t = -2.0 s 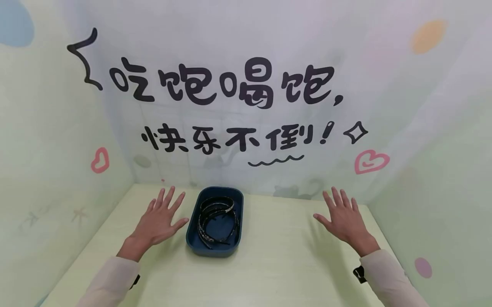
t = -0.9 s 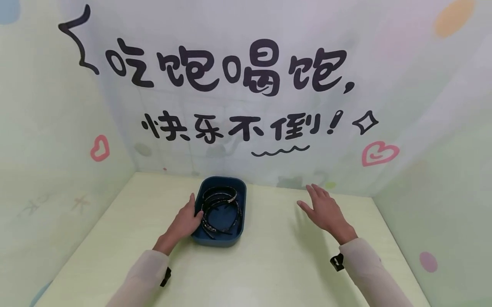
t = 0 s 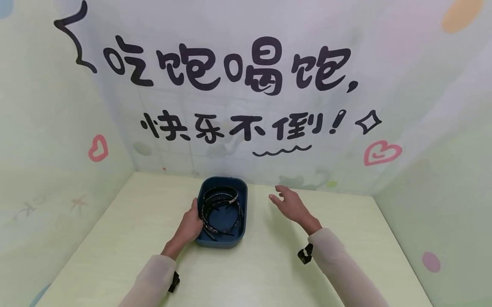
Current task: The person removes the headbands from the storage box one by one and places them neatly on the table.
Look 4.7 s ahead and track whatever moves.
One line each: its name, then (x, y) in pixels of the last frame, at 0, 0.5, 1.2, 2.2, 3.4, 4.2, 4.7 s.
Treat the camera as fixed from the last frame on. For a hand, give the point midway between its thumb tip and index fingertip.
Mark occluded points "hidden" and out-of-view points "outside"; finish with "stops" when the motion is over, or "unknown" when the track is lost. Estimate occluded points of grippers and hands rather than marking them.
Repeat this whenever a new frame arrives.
thin black toothed headband: hidden hidden (225, 209) (222, 208) (221, 194) (242, 188) (256, 190)
right hand: (266, 191) (240, 192) (227, 197) (224, 196) (228, 194) (251, 189) (264, 189)

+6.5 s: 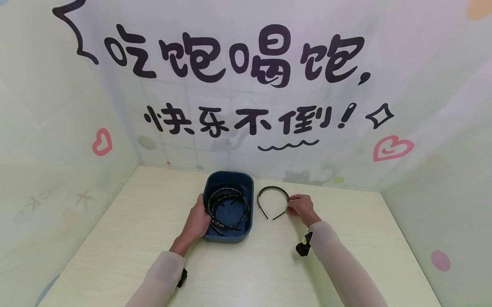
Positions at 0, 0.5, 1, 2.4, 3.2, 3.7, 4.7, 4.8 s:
right hand: (281, 201) (281, 202) (282, 201) (248, 177) (231, 180) (232, 183) (228, 188) (229, 188)

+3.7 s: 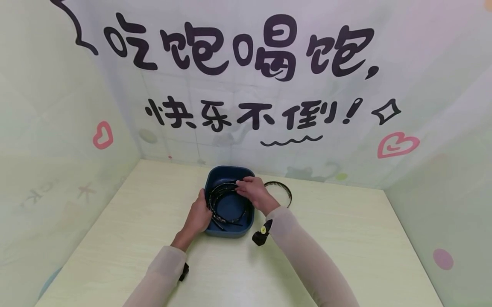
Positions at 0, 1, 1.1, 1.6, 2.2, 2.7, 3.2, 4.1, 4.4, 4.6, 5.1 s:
black toothed headband: (230, 198) (229, 197) (229, 196) (229, 194) (231, 190) (240, 184) (256, 183) (273, 186) (277, 187) (280, 188) (286, 190)
right hand: (233, 179) (230, 184) (231, 184) (234, 184) (236, 184) (248, 181) (264, 180) (282, 182) (286, 183) (289, 184) (294, 187)

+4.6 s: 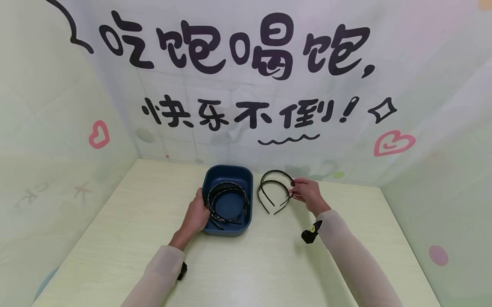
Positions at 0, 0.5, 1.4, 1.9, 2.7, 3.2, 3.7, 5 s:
black toothed headband: (278, 187) (283, 189) (294, 193) (300, 195) (307, 196) stops
right hand: (286, 183) (291, 186) (302, 191) (308, 193) (314, 196) stops

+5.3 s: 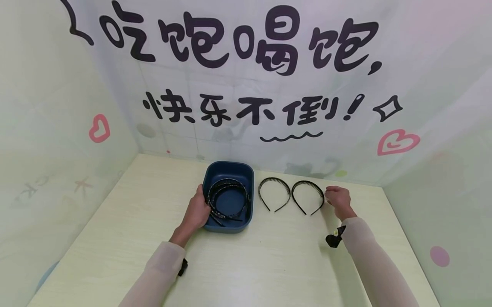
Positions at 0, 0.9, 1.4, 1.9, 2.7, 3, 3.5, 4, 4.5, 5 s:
right hand: (318, 191) (286, 180) (267, 179) (251, 177) (232, 179) (229, 182) stops

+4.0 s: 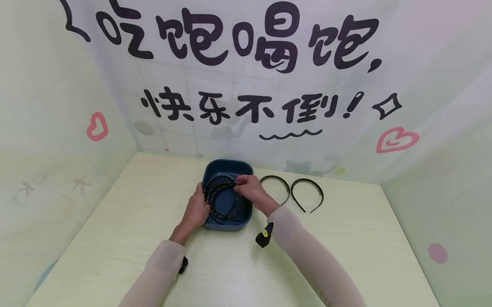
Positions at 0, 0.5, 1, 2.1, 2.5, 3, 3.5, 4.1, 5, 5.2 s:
black toothed headband: (221, 194) (220, 192) (221, 193) (236, 186) (247, 185) (263, 182) (277, 183) (289, 184) (303, 185) (307, 185)
right hand: (228, 183) (226, 183) (228, 184) (248, 177) (257, 176) (273, 174) (286, 175) (298, 177) (312, 180) (314, 180)

